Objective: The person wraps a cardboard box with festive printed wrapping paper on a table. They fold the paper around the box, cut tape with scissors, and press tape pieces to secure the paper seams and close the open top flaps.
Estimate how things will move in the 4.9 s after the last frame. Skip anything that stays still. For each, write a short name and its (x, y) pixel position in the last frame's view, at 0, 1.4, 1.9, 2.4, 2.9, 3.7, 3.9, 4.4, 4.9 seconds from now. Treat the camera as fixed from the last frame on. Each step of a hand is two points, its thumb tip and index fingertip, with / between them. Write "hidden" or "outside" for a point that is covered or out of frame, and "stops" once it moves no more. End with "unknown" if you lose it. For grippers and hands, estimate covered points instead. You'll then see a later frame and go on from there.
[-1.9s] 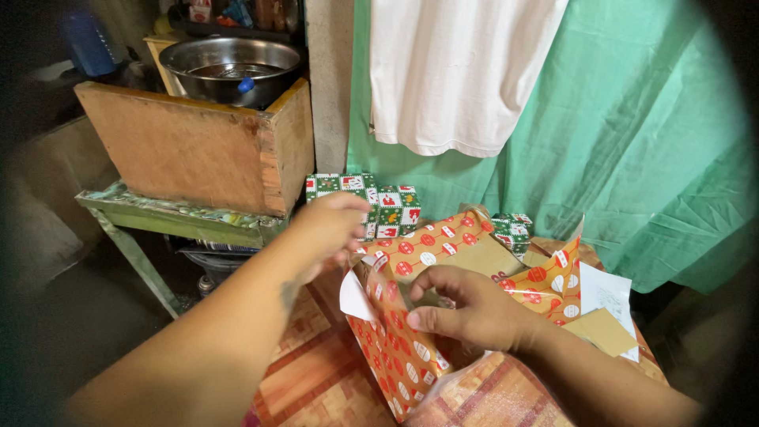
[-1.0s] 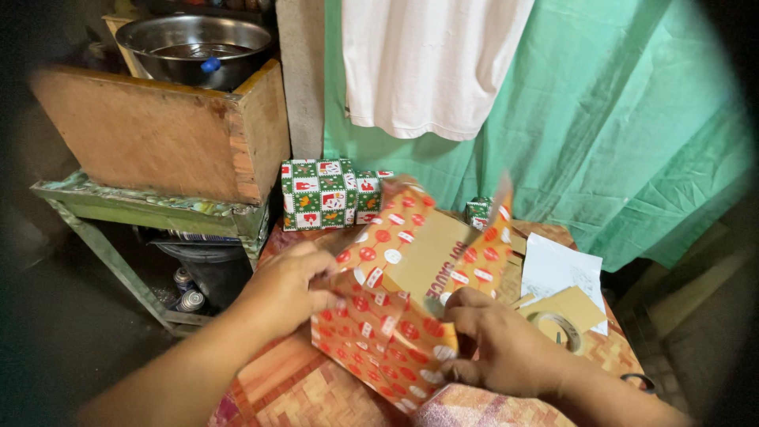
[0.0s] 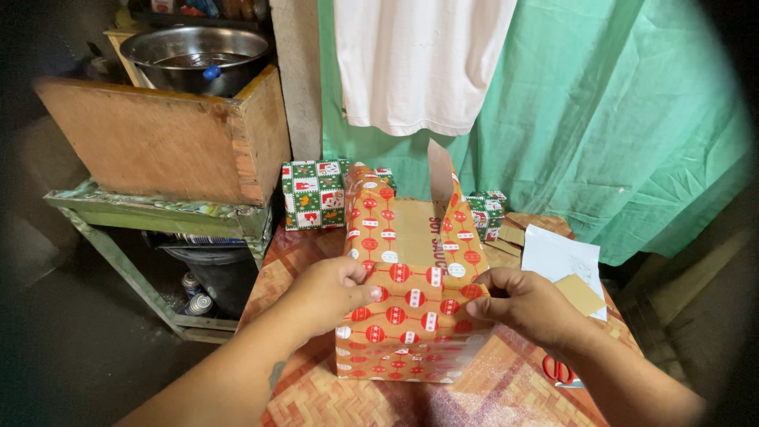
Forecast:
left hand: (378, 294)/(369, 289) (383, 308)/(365, 296) (383, 295)/(370, 294) (353, 311)/(340, 306) (384, 315)/(374, 254) (339, 289)/(342, 285) (338, 331)/(344, 314) (351, 333)/(350, 311) (352, 336)/(350, 316)
right hand: (470, 308)/(467, 301) (445, 290)/(451, 295) (479, 307)/(485, 307) (481, 295)/(482, 303) (465, 301)/(467, 266) (390, 314)/(404, 315) (397, 327)/(389, 316) (399, 343)/(362, 307) (404, 339)/(404, 333)

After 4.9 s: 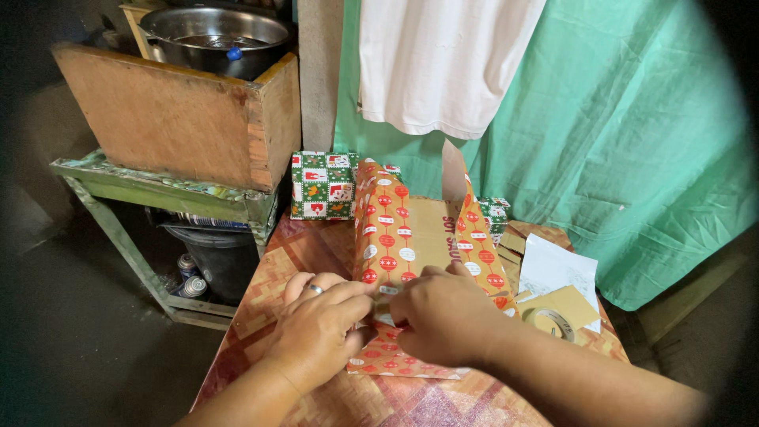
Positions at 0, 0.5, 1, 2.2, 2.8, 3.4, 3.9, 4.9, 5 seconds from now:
cardboard box in orange festive wrapping paper: (425, 279) (429, 281) (429, 276) (439, 278) (435, 279) (442, 283) (434, 274) (446, 293) (448, 293)
left hand: (365, 332)/(364, 313) (393, 329)/(387, 310) (412, 284)/(404, 284) (414, 289)/(416, 285) (425, 292)/(410, 279) (422, 285)/(428, 274) (425, 330)/(418, 323) (417, 287)/(416, 279) (413, 281)/(413, 275)
right hand: (417, 339)/(416, 333) (443, 304)/(443, 301) (499, 291)/(495, 289) (499, 296)/(499, 292) (493, 297)/(499, 298) (492, 308)/(499, 302) (476, 293)/(491, 291) (474, 284)/(470, 269) (477, 279)/(473, 269)

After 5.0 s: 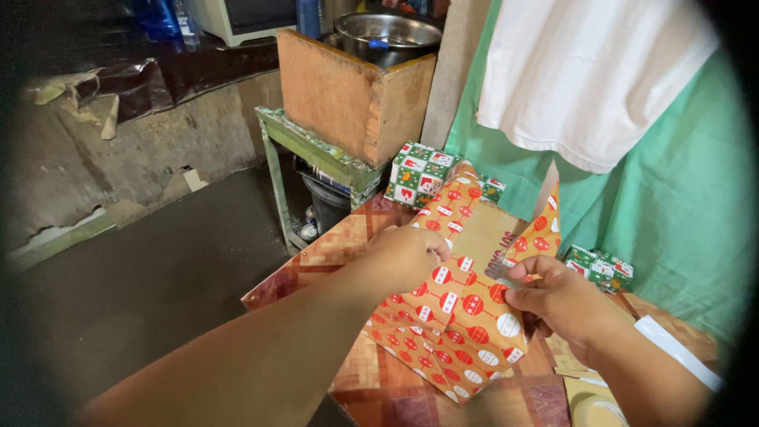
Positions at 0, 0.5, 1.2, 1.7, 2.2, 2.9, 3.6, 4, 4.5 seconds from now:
left hand: (435, 260)/(441, 257) (442, 266)/(450, 257) (400, 277)/(400, 265) (409, 277)/(409, 265) (442, 264)/(444, 248) (447, 284)/(452, 270) (451, 286)/(450, 278) (451, 283)/(451, 277) (435, 282)/(443, 271)
right hand: (506, 291)/(510, 281) (521, 294)/(521, 295) (498, 308)/(499, 302) (463, 273)/(468, 276) (479, 261)/(485, 256) (517, 293)/(519, 299) (499, 317)/(502, 319) (500, 314)/(501, 318) (504, 318)/(504, 325)

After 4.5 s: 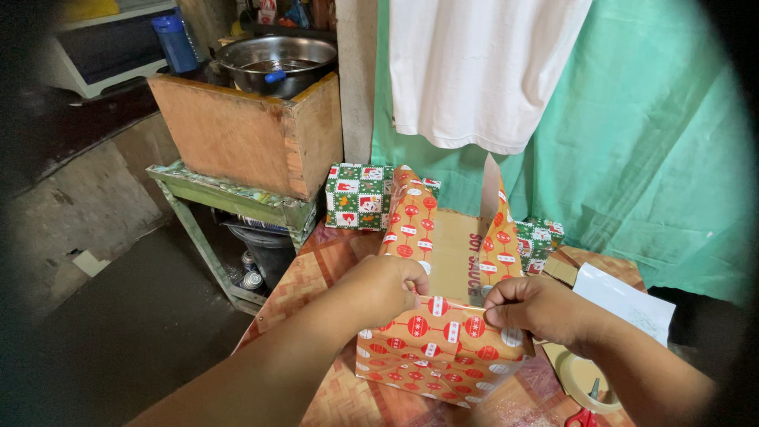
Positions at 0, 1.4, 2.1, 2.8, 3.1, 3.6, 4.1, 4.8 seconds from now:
cardboard box in orange festive wrapping paper: (445, 297) (447, 290) (444, 286) (445, 286) (446, 286) (458, 283) (477, 290) (479, 294)
roll of clear tape: (589, 382) hidden hidden hidden hidden hidden (588, 376) (604, 288)
left hand: (416, 305)/(419, 292) (431, 299)/(424, 281) (431, 293)/(384, 237) (429, 285)/(389, 238) (440, 292)/(422, 257) (460, 311)/(463, 299) (453, 307)/(463, 299) (450, 309)/(456, 305)
right hand: (488, 318)/(490, 324) (459, 297)/(478, 282) (458, 296)/(511, 246) (472, 292)/(531, 256) (481, 292)/(536, 257) (496, 287)/(520, 266) (610, 361)/(607, 363) (575, 326)/(582, 274)

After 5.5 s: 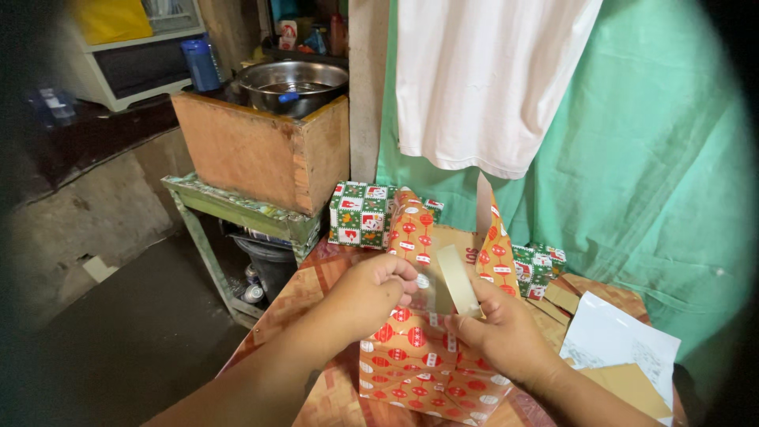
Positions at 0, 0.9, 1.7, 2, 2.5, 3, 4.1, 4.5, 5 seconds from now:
roll of clear tape: (455, 281) (459, 267) (453, 272) (448, 280) (457, 290) (524, 291) (566, 327) (554, 336) (548, 345)
left hand: (408, 282)/(418, 276) (432, 302)/(438, 307) (428, 295)/(429, 299) (421, 300)/(425, 300) (425, 300)/(434, 300) (404, 275)/(409, 281) (390, 293)/(384, 279) (379, 305)/(381, 297) (389, 308)/(386, 294)
right hand: (450, 322)/(444, 266) (452, 339)/(472, 249) (442, 349)/(460, 254) (456, 344)/(449, 270) (469, 287)/(465, 285) (539, 249)/(532, 274) (537, 317)/(539, 310) (523, 329)/(523, 323) (502, 320)/(525, 333)

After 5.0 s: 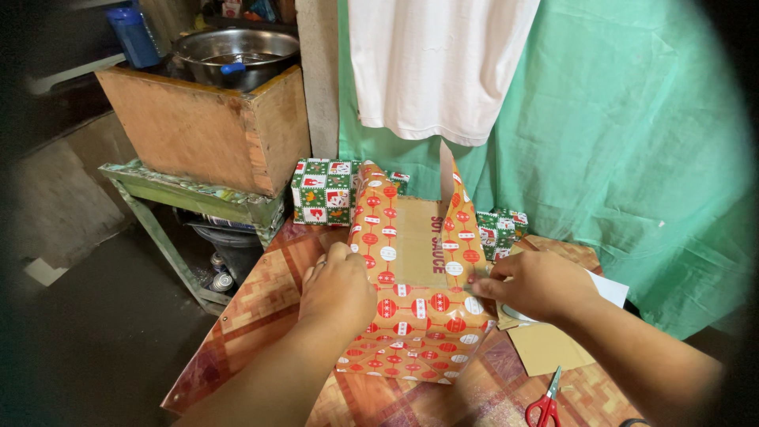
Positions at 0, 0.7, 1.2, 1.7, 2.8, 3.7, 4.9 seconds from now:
cardboard box in orange festive wrapping paper: (417, 282) (420, 286) (423, 277) (425, 280) (423, 271) (385, 286) (401, 272)
roll of clear tape: (522, 308) (533, 324) (534, 314) (532, 309) (532, 310) (482, 352) (441, 295)
red-handled scissors: (548, 401) (548, 401) (548, 401) (548, 401) (515, 378) (454, 294) (478, 270)
left hand: (364, 285)/(361, 271) (377, 309)/(379, 275) (455, 334)/(464, 294) (488, 339)/(487, 295) (510, 326)/(507, 294) (471, 351)/(449, 322) (415, 285)/(405, 281)
right hand: (477, 288)/(499, 298) (466, 299)/(499, 298) (483, 286)/(489, 280) (563, 340)/(560, 340) (524, 378)/(527, 364) (457, 299)/(442, 287) (479, 262)/(436, 270)

